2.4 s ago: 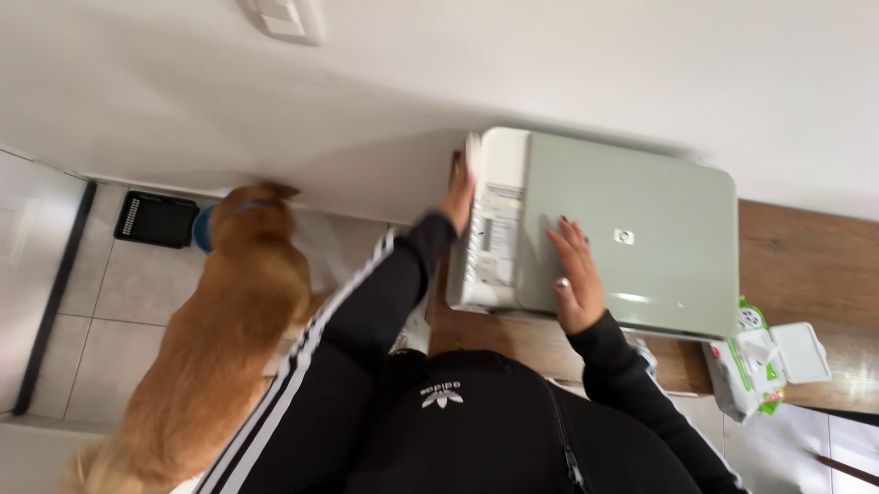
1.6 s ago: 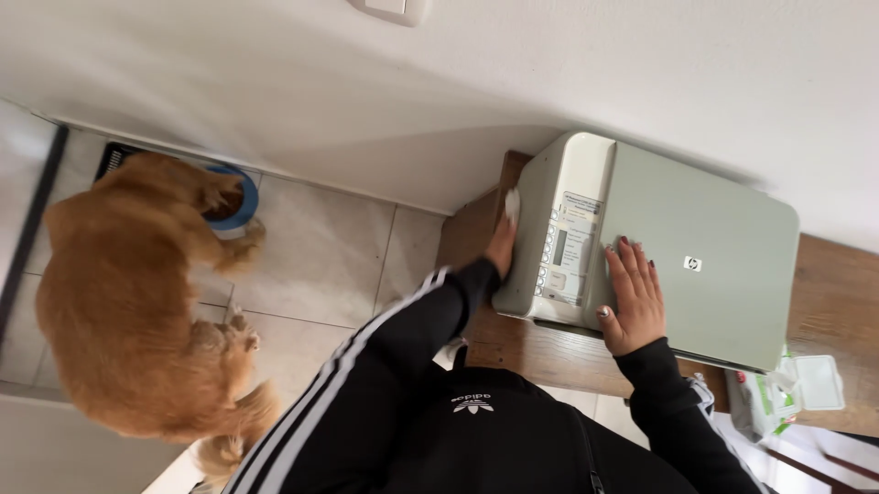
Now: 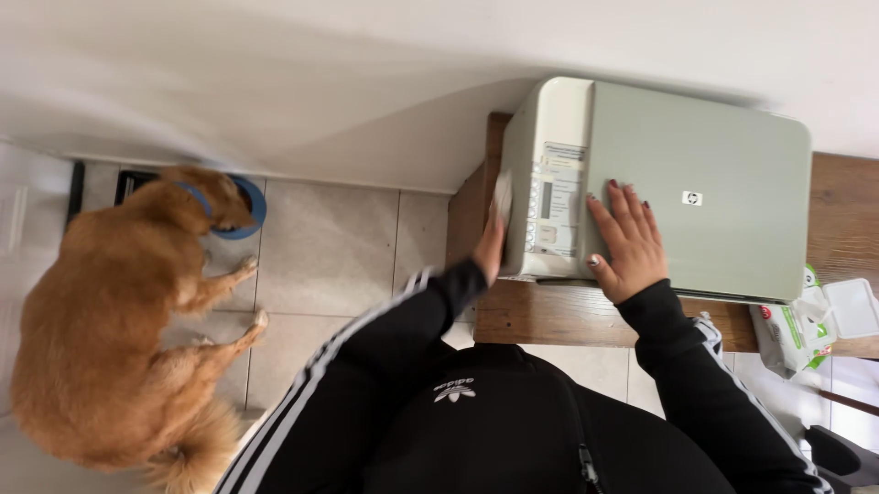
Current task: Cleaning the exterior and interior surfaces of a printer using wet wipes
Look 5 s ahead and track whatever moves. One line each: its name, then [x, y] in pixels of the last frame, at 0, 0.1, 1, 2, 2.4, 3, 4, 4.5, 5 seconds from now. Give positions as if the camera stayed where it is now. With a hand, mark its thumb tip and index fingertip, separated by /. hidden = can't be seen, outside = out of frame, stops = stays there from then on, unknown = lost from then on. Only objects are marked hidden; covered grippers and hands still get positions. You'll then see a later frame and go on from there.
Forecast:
white wet wipe: [503, 195] [502, 226] [547, 119] [522, 234] [506, 275] [481, 236] [536, 266] [508, 285] [478, 274]
left hand: [484, 229]/[493, 203] [505, 256]/[497, 220] [542, 135]/[538, 97] [561, 262]/[565, 230] [552, 287]/[564, 267] [516, 267]/[507, 239] [550, 283]/[572, 262] [507, 304]/[533, 283] [492, 298]/[489, 275]
right hand: [581, 263]/[589, 198] [582, 264]/[590, 200] [589, 265]/[599, 199] [695, 243]/[685, 197] [684, 258]/[670, 217] [675, 261]/[666, 220] [666, 269]/[662, 224] [682, 276]/[670, 227] [680, 275]/[668, 228]

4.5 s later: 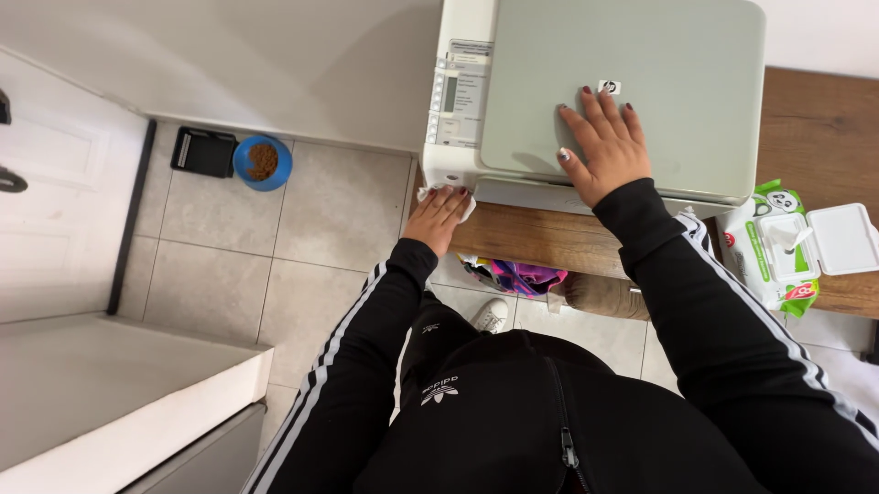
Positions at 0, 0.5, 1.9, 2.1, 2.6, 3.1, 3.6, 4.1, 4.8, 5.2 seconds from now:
white wet wipe: [446, 200] [391, 167] [448, 150] [448, 164] [453, 203] [389, 214] [450, 194] [477, 201] [478, 201] [483, 206]
gray printer paper tray: [588, 200] [588, 200] [588, 200] [588, 200] [588, 200] [588, 200] [588, 200] [588, 200] [590, 200] [578, 233]
left hand: [447, 222]/[470, 198] [411, 197]/[397, 166] [460, 182]/[477, 165] [457, 187]/[473, 179] [450, 232]/[468, 210] [383, 226]/[384, 226] [492, 219]/[479, 215] [474, 199]/[468, 191] [463, 199]/[465, 198] [468, 222]/[479, 211]
right hand: [562, 152]/[565, 110] [561, 151]/[564, 113] [564, 151]/[566, 110] [563, 152]/[565, 112] [558, 150]/[564, 108] [559, 151]/[564, 107] [557, 150]/[566, 104] [557, 153]/[567, 105] [573, 215]/[585, 191] [563, 252]/[570, 251]

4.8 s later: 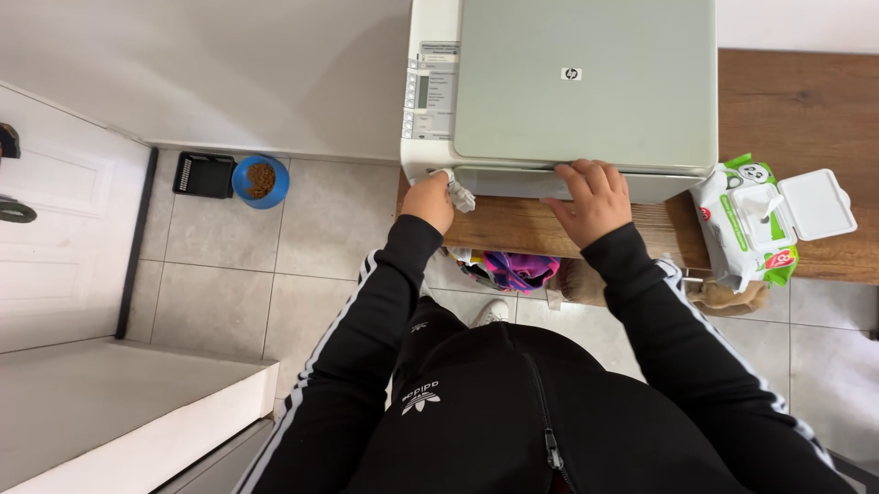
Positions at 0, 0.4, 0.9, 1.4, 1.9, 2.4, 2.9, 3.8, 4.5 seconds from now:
white wet wipe: [459, 193] [465, 198] [483, 227] [619, 230] [679, 204] [589, 160] [625, 174] [708, 165] [666, 185]
gray printer paper tray: [566, 185] [561, 219] stops
left hand: [444, 192]/[447, 191] [452, 215]/[462, 204] [468, 225]/[477, 205] [475, 118]/[490, 102] [552, 113]/[577, 102] [562, 126]/[589, 125] stops
right hand: [549, 199]/[557, 174] [545, 237]/[552, 235] [532, 253]/[536, 240] [623, 228]/[630, 225] [655, 205]/[664, 200] [569, 156]/[588, 144] [607, 163]/[604, 160] [721, 146]/[712, 145] [695, 166]/[653, 174]

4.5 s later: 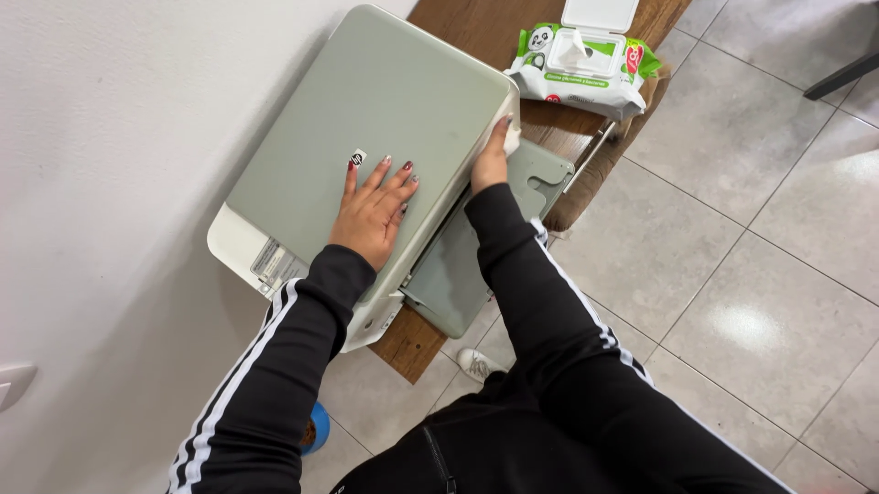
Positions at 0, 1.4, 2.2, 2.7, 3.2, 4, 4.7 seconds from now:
white wet wipe: [511, 136] [505, 143] [509, 115] [519, 105] [509, 126] [497, 151] [493, 163]
right hand: [508, 113]/[495, 135] [496, 137]/[494, 133] [500, 143]/[505, 109] [469, 166]/[495, 104] [478, 167]/[491, 120] [486, 164]/[502, 138] [457, 178]/[494, 156]

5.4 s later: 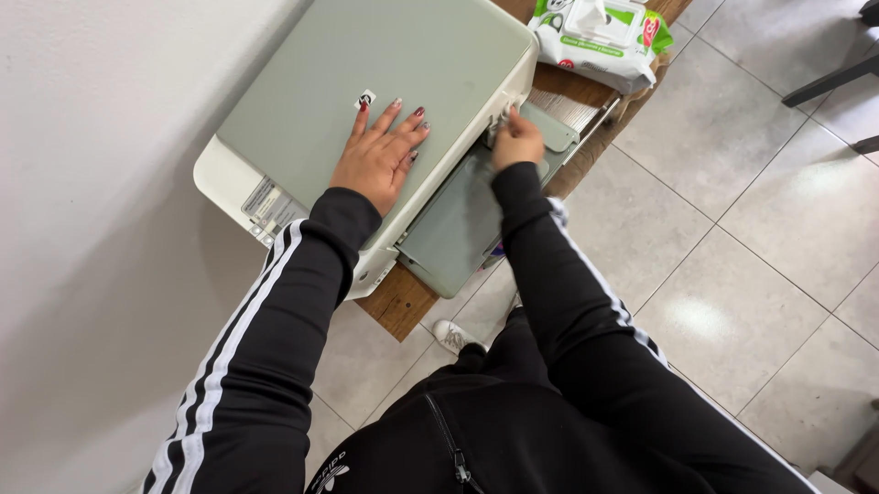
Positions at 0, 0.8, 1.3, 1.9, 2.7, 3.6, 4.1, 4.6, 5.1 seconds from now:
white wet wipe: [505, 115] [448, 168] [391, 238] [372, 260] [448, 155] [468, 143] [418, 213] [492, 116] [379, 260]
left hand: [418, 154]/[428, 131] [404, 149]/[423, 129] [406, 147]/[425, 130] [406, 145]/[427, 129] stops
right hand: [506, 123]/[512, 111] [444, 183]/[450, 175] [395, 259]/[383, 242] [351, 294]/[376, 243] [416, 192]/[466, 136] [463, 155]/[480, 133] [386, 262]/[420, 210] [477, 138]/[501, 116] [371, 280]/[392, 237]

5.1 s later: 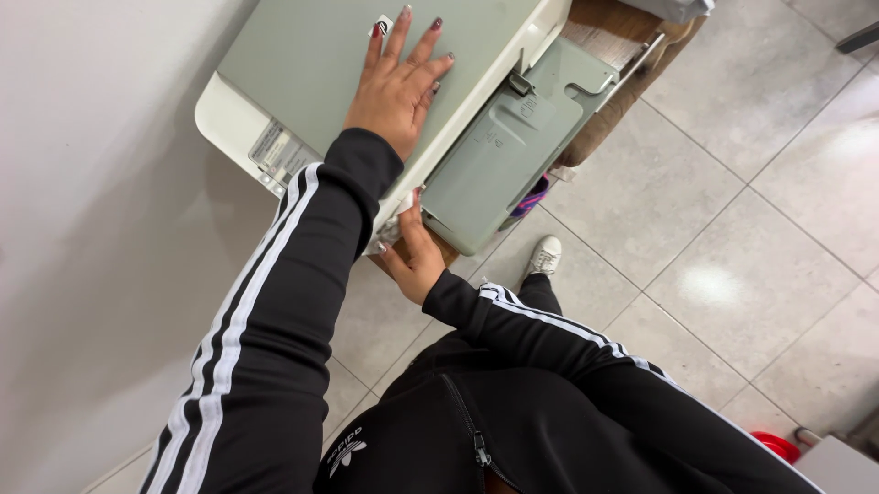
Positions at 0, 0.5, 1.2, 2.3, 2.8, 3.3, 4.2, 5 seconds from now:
white wet wipe: [394, 220] [464, 210] [516, 149] [385, 259] [358, 242] [343, 226] [351, 219] [402, 254]
left hand: [428, 81]/[452, 62] [402, 113]/[401, 76] [501, 163]/[498, 157] [404, 217]/[369, 249] [434, 196]/[367, 201] [356, 227]/[340, 224] [369, 239]/[351, 226] [410, 263]/[395, 262]
right hand: [386, 241]/[408, 194] [474, 199]/[465, 187] [521, 130]/[519, 113] [412, 138]/[391, 125] [417, 134]/[394, 125] [415, 127]/[391, 121] [417, 117]/[392, 115] [415, 108]/[386, 110]

